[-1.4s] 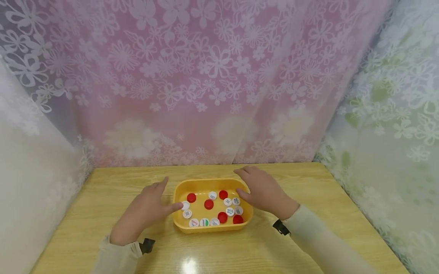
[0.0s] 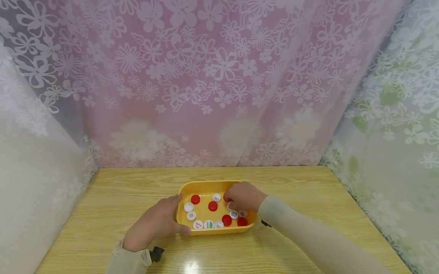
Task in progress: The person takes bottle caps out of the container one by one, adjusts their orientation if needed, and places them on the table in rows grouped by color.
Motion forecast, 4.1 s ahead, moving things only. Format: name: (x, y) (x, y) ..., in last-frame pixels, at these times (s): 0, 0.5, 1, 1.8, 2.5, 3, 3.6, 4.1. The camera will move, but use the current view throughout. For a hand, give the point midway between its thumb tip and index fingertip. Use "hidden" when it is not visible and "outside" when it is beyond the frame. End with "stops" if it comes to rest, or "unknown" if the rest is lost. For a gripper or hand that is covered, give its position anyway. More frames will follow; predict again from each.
white bottle cap with QR code: (230, 205) (229, 204) hidden hidden (196, 252) (196, 257) (190, 259) (191, 257)
right hand: (234, 207) (234, 205) (233, 205) (232, 206) (199, 251) (200, 258) (195, 263) (196, 257)

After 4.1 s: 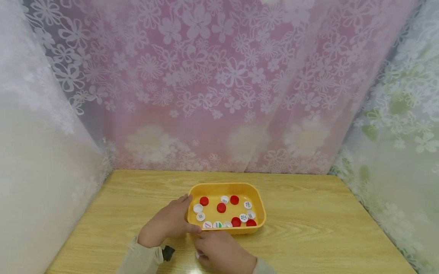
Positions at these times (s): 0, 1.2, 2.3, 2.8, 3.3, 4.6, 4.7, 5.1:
white bottle cap with green lettering: (248, 205) (248, 205) (248, 205) (248, 205) (245, 205) hidden hidden (229, 185)
right hand: (204, 256) (204, 257) (228, 210) (251, 199) (252, 203) (249, 205) (248, 205) (233, 189)

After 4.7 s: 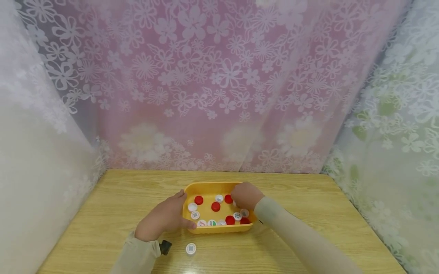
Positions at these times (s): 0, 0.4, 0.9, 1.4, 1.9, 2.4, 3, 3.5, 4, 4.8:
white bottle cap with green lettering: hidden (224, 184) (202, 231) (203, 249) stops
right hand: (243, 204) (228, 189) (207, 233) (208, 250) (206, 250) (207, 249) (210, 256) (239, 192) (242, 215) (241, 213)

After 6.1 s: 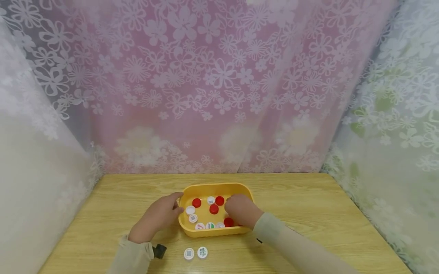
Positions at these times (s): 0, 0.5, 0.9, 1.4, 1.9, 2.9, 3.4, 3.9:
white bottle cap with green lettering: (228, 211) (227, 209) (225, 208) (219, 199) (219, 231) (213, 253) stops
right hand: (236, 216) (233, 213) (232, 211) (223, 202) (223, 233) (218, 250) stops

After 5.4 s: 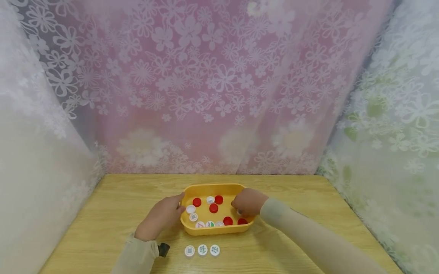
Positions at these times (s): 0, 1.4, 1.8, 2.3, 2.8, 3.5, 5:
white bottle cap with QR code: (239, 212) hidden hidden (233, 192) (227, 222) (230, 242) (225, 248)
right hand: (245, 210) (240, 208) (241, 207) (235, 195) (229, 222) (232, 244) (229, 251)

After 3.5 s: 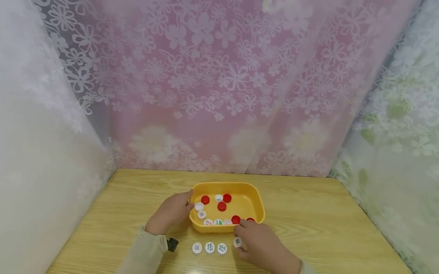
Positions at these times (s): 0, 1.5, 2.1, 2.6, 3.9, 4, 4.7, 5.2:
white bottle cap with gray print: (228, 222) (228, 222) (228, 222) (228, 222) (225, 220) (226, 220) (234, 202) (250, 232)
left hand: (199, 197) (200, 198) (200, 197) (199, 197) (199, 197) (199, 197) (205, 204) (204, 206)
right hand: (241, 245) (237, 250) (233, 210) (231, 219) (228, 216) (228, 218) (238, 206) (247, 230)

